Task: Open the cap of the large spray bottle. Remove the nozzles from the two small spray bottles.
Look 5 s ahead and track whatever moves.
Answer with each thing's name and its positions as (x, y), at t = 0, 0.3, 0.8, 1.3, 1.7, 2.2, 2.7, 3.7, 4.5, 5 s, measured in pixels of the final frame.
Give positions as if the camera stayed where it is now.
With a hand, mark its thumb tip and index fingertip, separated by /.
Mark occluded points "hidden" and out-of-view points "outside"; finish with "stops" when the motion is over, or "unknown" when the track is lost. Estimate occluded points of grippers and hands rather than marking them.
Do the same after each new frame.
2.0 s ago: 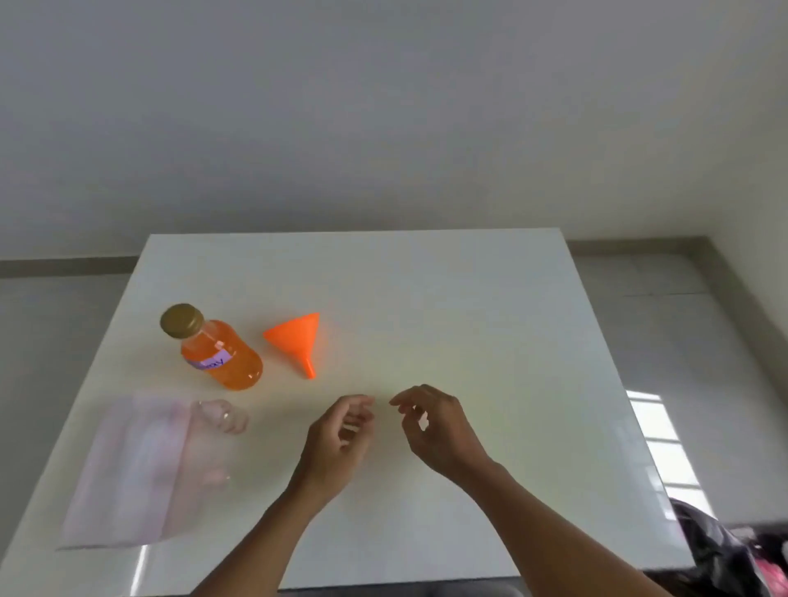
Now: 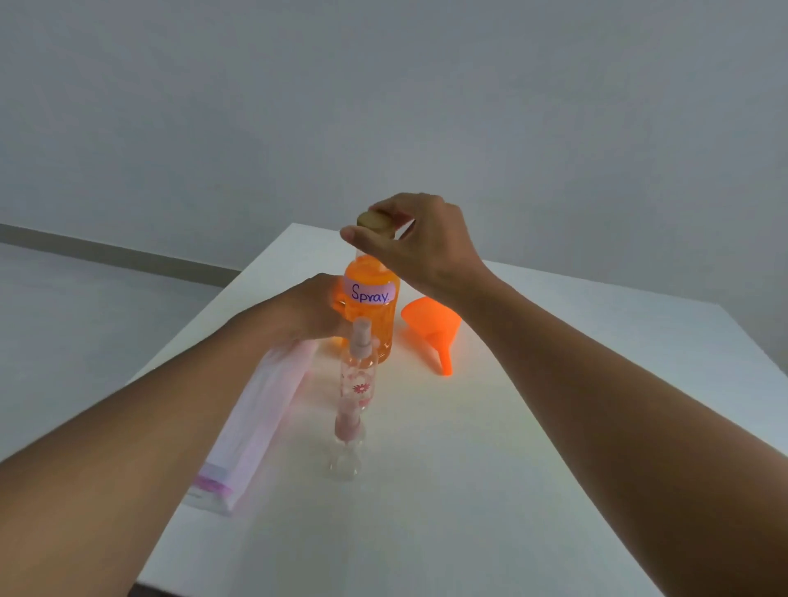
large glass bottle labeled Spray: (369, 303) (377, 276) (487, 237) (555, 401) (555, 413) (547, 413) (503, 296) (368, 288) stops
gold bottle cap: (376, 223) (414, 202) (595, 121) (696, 329) (672, 328) (663, 338) (662, 299) (405, 366) stops
small clear bottle with red print: (357, 380) (357, 380) (357, 380) (357, 380) (357, 380) (357, 380) (357, 380) (357, 380) (370, 350) (559, 419)
pale pink spray nozzle with long tube: (361, 335) (361, 335) (361, 335) (361, 335) (361, 335) (361, 335) (361, 335) (361, 335) (392, 306) (642, 366)
left hand: (350, 324)/(351, 312) (387, 310)/(379, 288) (500, 284)/(495, 245) (586, 452)/(561, 391) (588, 457)/(561, 380) (580, 458)/(556, 386) (522, 335)/(517, 296) (382, 316)/(380, 285) (378, 373)/(368, 344) (602, 437)/(594, 428)
right hand: (350, 226)/(370, 219) (403, 206)/(423, 228) (601, 140)/(585, 135) (708, 297)/(670, 288) (692, 353)/(648, 312) (670, 332)/(643, 309) (643, 311)/(674, 288) (413, 373)/(401, 369) (386, 314)/(385, 318) (637, 391)/(616, 390)

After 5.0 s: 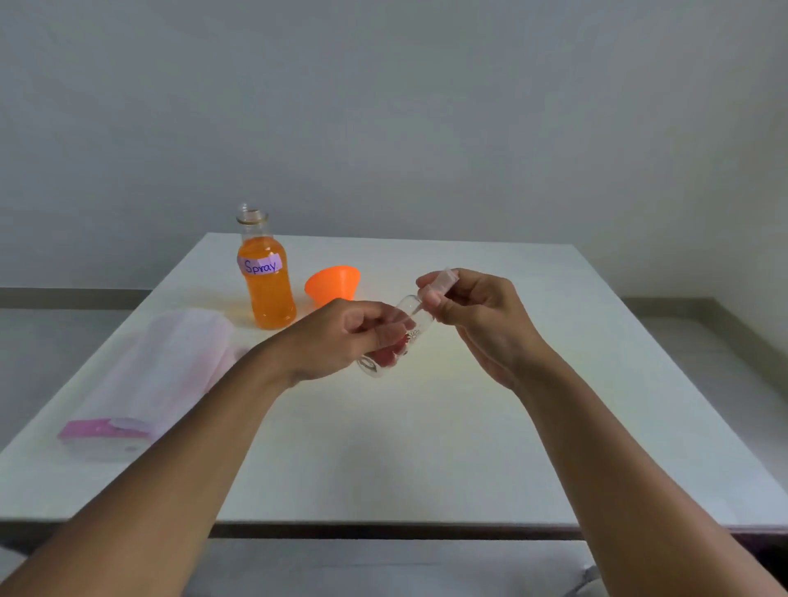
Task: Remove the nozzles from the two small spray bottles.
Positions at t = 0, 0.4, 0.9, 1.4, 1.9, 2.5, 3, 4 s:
small clear bottle with red print: (396, 332) (463, 376) (456, 368) (463, 370) (457, 360) (577, 367) (594, 365) (588, 367)
pale pink spray nozzle with long tube: (441, 284) (489, 333) (486, 335) (494, 335) (565, 340) (614, 368) (626, 369) (615, 372)
left hand: (405, 331)/(414, 331) (465, 379)/(474, 377) (460, 376)/(464, 378) (469, 376)/(474, 374) (459, 369)/(459, 359) (587, 385)/(565, 363) (606, 393)/(574, 359) (288, 393)/(231, 379)
right hand: (429, 299)/(425, 303) (512, 344)/(504, 309) (485, 340)/(483, 319) (491, 341)/(492, 321) (562, 348)/(562, 332) (600, 367)/(616, 350) (611, 378)/(627, 350) (437, 426)/(436, 382)

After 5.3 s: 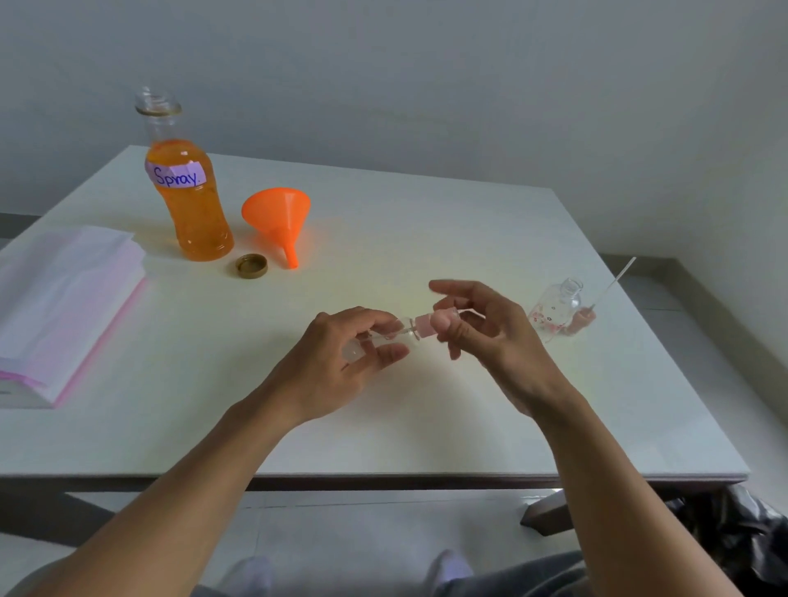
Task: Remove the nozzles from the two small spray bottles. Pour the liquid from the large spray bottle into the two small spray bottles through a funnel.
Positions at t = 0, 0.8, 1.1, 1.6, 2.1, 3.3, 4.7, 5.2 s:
large glass bottle labeled Spray: (185, 187) (185, 187) (185, 187) (185, 187) (185, 187) (185, 187) (340, 261) (347, 228)
orange plastic funnel: (278, 218) (278, 218) (278, 218) (278, 218) (278, 218) (278, 218) (466, 223) (461, 237)
small plain clear bottle: (374, 340) (374, 344) (380, 343) (375, 288) (434, 312) stops
pink spray nozzle with short tube: (433, 324) (433, 327) (453, 321) (469, 302) (466, 305) stops
left hand: (402, 347)/(402, 326) (399, 352)/(400, 328) (397, 347)/(397, 327) (385, 296)/(373, 282) (439, 325)/(426, 302) (197, 183)/(121, 132) (363, 270)/(324, 225) (369, 247)/(346, 190)
right hand: (429, 316)/(430, 292) (414, 328)/(420, 299) (447, 324)/(437, 308) (462, 294)/(474, 285) (464, 302)/(473, 282) (248, 221)/(314, 198) (440, 255)/(494, 182) (436, 278)/(489, 196)

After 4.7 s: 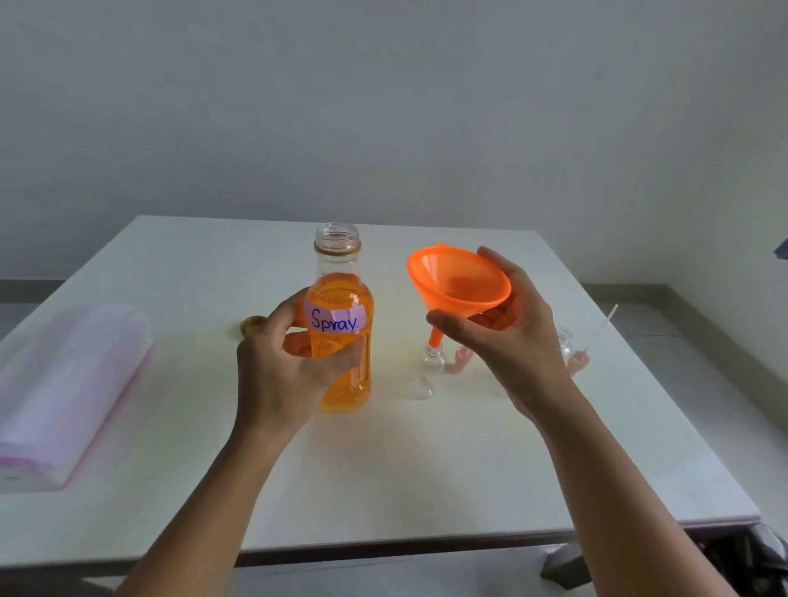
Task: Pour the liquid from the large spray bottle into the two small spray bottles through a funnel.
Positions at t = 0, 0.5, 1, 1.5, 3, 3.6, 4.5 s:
large glass bottle labeled Spray: (340, 330) (345, 301) (340, 276) stops
orange plastic funnel: (456, 287) (452, 300) (446, 304) stops
left hand: (362, 339)/(324, 294) (366, 318)/(343, 263) (338, 317)/(356, 236) (326, 309)/(357, 227) (325, 305)/(363, 224) stops
right hand: (433, 322)/(478, 248) (431, 343)/(475, 261) (425, 350)/(467, 268) stops

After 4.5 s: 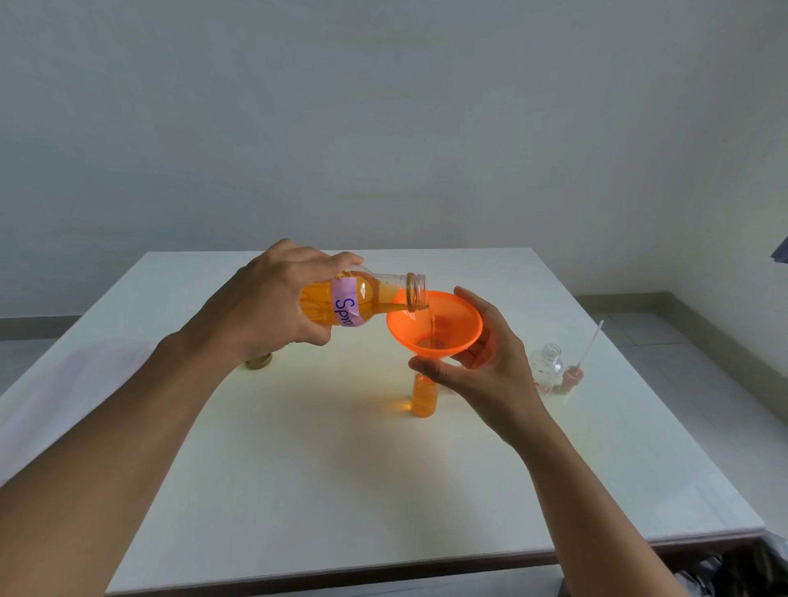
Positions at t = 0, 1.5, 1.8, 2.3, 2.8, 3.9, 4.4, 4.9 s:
large glass bottle labeled Spray: (337, 300) (414, 279) (465, 280) (455, 278) (454, 281) (467, 274) stops
orange plastic funnel: (435, 327) (582, 255) (591, 279) (578, 297) (568, 303) stops
left hand: (324, 334)/(356, 257) (429, 315)/(418, 231) (478, 316)/(470, 234) (468, 311)/(458, 232) (445, 316)/(466, 237) (447, 303)/(486, 232) stops
right hand: (414, 372)/(453, 291) (551, 292)/(618, 220) (560, 308)/(627, 241) (548, 324)/(611, 264) (537, 337)/(598, 271) (539, 343)/(593, 276) stops

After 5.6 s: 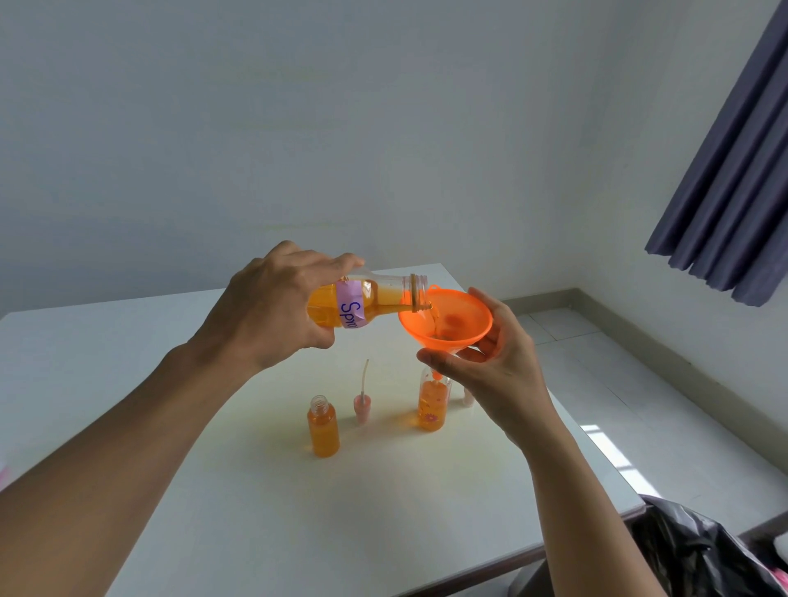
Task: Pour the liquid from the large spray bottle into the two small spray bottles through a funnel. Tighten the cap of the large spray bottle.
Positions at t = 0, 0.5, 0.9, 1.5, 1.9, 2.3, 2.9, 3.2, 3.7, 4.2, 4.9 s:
large glass bottle labeled Spray: (342, 303) (341, 302) (343, 302) (346, 302) (347, 305) (345, 302) (303, 327) (286, 325) (138, 318) (25, 352) (30, 364)
orange plastic funnel: (446, 322) (444, 323) (446, 324) (448, 324) (447, 322) (448, 318) (447, 315) (444, 319) (260, 271) (140, 349) (132, 359)
left hand: (326, 330)/(353, 255) (325, 331)/(353, 254) (327, 330)/(354, 254) (328, 330)/(357, 255) (332, 336)/(358, 259) (344, 346)/(345, 263) (318, 350)/(295, 270) (302, 349)/(279, 272) (164, 331)/(107, 276) (63, 355)/outside (60, 369)/outside
right hand: (421, 362)/(467, 289) (420, 363)/(466, 289) (422, 363)/(467, 289) (425, 365)/(468, 290) (425, 364)/(468, 289) (425, 364)/(469, 285) (424, 358)/(471, 280) (422, 362)/(467, 282) (221, 307)/(299, 225) (105, 353)/(175, 319) (120, 372)/(183, 316)

